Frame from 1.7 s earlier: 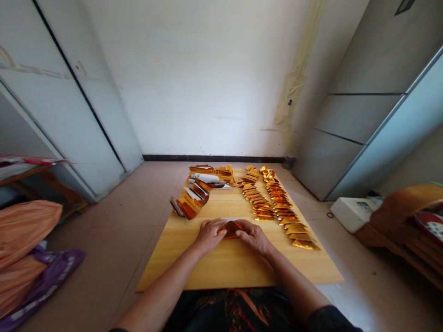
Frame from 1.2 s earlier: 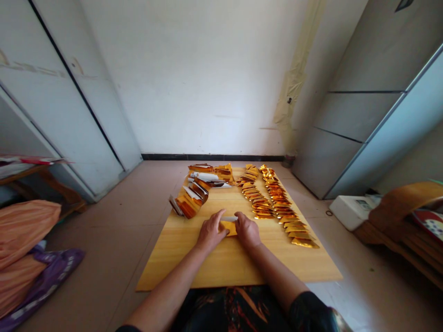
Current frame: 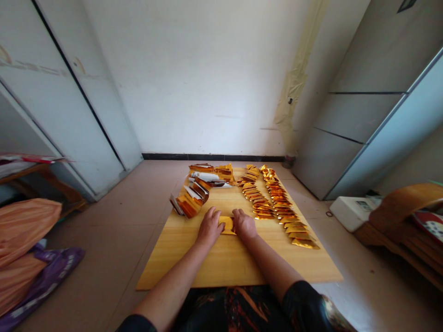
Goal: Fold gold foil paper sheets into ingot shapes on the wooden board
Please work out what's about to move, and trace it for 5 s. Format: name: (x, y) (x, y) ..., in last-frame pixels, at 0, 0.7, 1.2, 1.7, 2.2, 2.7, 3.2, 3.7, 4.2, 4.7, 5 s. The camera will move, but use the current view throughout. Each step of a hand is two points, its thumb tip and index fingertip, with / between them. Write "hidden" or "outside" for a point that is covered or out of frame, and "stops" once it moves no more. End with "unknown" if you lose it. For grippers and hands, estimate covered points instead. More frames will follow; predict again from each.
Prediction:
left hand: (220, 222)/(222, 212) (222, 223)/(225, 220) (222, 223)/(225, 220) (222, 223)/(225, 218) (223, 226)/(225, 217) (223, 230)/(224, 217) (221, 232)/(224, 218) (217, 234)/(224, 217) stops
right hand: (234, 225)/(235, 217) (239, 216)/(238, 216) (235, 231)/(231, 222) (229, 243)/(229, 226) (230, 243)/(230, 225) (230, 251)/(227, 233) (235, 248)/(231, 237) (246, 246)/(243, 237) (244, 234)/(240, 226) (223, 244)/(222, 239) (223, 246)/(222, 239)

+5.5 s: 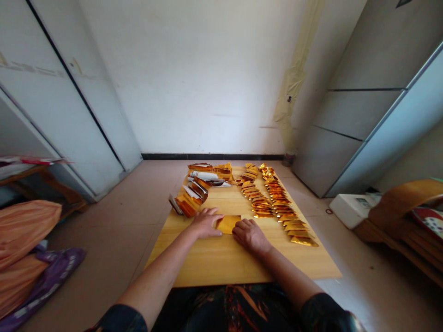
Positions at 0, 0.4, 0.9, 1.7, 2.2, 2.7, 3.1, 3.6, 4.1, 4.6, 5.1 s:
left hand: (220, 235)/(223, 216) (222, 235)/(223, 216) (222, 232)/(223, 217) (222, 232)/(223, 216) (221, 222)/(223, 221) (221, 215)/(222, 216) (222, 214)/(221, 215) (222, 214)/(221, 213) (223, 215)/(223, 217) (219, 219)/(222, 218) (218, 219)/(222, 216)
right hand: (234, 233)/(235, 234) (234, 232)/(236, 235) (232, 231)/(234, 232) (233, 229)/(235, 231) (233, 224)/(233, 227) (237, 216)/(235, 212) (238, 217)/(236, 213) (235, 218)/(235, 219) (236, 218)/(235, 222) (229, 221)/(226, 220) (227, 226)/(224, 224)

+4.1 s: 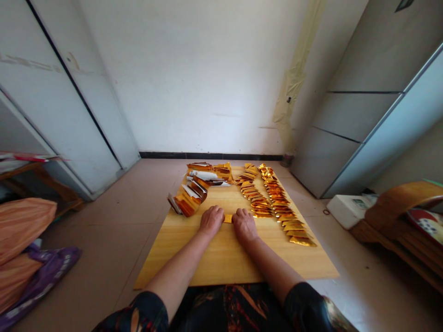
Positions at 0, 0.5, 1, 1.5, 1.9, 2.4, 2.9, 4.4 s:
left hand: (222, 215)/(222, 217) (218, 219)/(221, 217) (217, 219)/(221, 216) (215, 219)/(220, 216) (214, 219)/(220, 216) (214, 221)/(220, 211) (214, 223)/(219, 220) (220, 226)/(222, 223)
right hand: (235, 218)/(234, 221) (228, 221)/(224, 220) (225, 226)/(223, 224) (238, 227)/(238, 229) (241, 224)/(240, 228) (235, 219)/(234, 211) (237, 220)/(234, 218) (235, 227)/(233, 221)

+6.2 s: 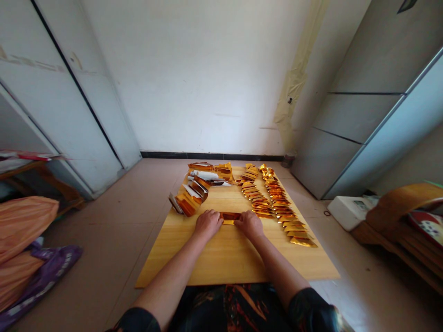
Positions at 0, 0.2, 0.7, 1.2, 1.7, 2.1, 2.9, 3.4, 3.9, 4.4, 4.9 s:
left hand: (221, 218)/(218, 220) (221, 218)/(219, 220) (221, 218)/(219, 219) (221, 217)/(218, 217) (225, 219)/(226, 223) (223, 225)/(226, 225) (217, 226)/(223, 225) stops
right hand: (237, 220)/(240, 221) (236, 221)/(240, 220) (237, 220)/(240, 218) (238, 215)/(241, 217) (240, 218)/(239, 218) (241, 219)/(238, 220) (234, 220)/(231, 220) (222, 224)/(231, 216) (222, 224)/(231, 215) (234, 226)/(234, 222) (241, 219)/(239, 215)

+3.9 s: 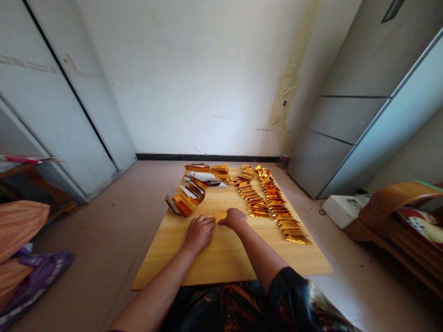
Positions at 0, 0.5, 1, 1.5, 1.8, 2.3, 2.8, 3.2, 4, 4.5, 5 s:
gold foil paper sheet: (220, 218) (222, 218) (225, 219) (225, 218) (226, 219) (224, 223) (224, 223) (224, 219) (222, 225) (220, 226) (225, 226)
left hand: (211, 227)/(219, 225) (211, 228)/(218, 225) (214, 228)/(217, 226) (211, 229)/(222, 215) (213, 227)/(222, 220) (214, 231)/(220, 230) (217, 233)/(219, 233) (216, 231)/(219, 229) (214, 231)/(217, 231) (211, 234)/(213, 235) (213, 231)/(218, 231)
right hand: (218, 225)/(228, 215) (231, 226)/(230, 223) (238, 219)/(236, 215) (233, 222)/(232, 217) (232, 222)/(233, 218) (236, 222)/(234, 222) (234, 218)/(234, 219) (233, 221)/(232, 222) (224, 236)/(225, 232) (225, 236)/(223, 233) (232, 230)/(229, 232)

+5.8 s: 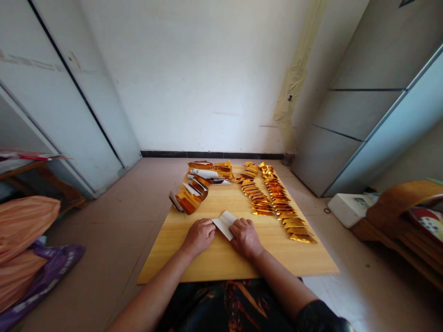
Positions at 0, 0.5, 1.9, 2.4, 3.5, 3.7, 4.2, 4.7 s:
gold foil paper sheet: (225, 224) (228, 225) (231, 226) (231, 226) (228, 230) stops
left hand: (212, 230)/(214, 236) (217, 227)/(226, 224) (228, 237)/(230, 227) (228, 237)/(230, 227) (224, 234)/(229, 224) (224, 235)/(228, 224) (224, 235)/(231, 227) (224, 235)/(230, 229)
right hand: (232, 236)/(231, 234) (228, 243)/(230, 237) (237, 221)/(236, 212) (238, 219)/(236, 214) (231, 227)/(229, 226) (232, 228)/(230, 227) (241, 237)/(237, 236) (236, 232)/(230, 225)

